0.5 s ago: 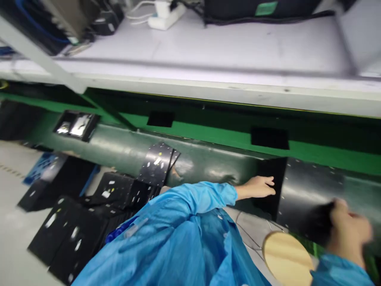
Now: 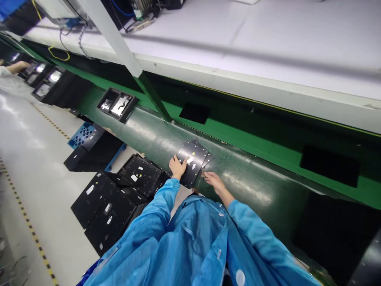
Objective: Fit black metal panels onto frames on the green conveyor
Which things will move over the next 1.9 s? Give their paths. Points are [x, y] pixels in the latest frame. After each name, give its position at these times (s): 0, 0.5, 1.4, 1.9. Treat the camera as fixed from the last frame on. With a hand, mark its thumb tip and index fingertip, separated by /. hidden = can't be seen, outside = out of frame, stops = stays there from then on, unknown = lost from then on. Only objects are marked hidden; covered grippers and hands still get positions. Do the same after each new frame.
black metal panel: [190, 163] [214, 173] [237, 171] [214, 167]
black metal panel: hidden [216, 175] [238, 171] [231, 183]
left hand: [184, 160]/[174, 156] [212, 174]/[215, 170] [231, 177]/[231, 173] [199, 160]/[199, 160]
right hand: [204, 170]/[205, 173] [215, 173]/[220, 167] [232, 164]/[236, 168] [234, 169]/[236, 168]

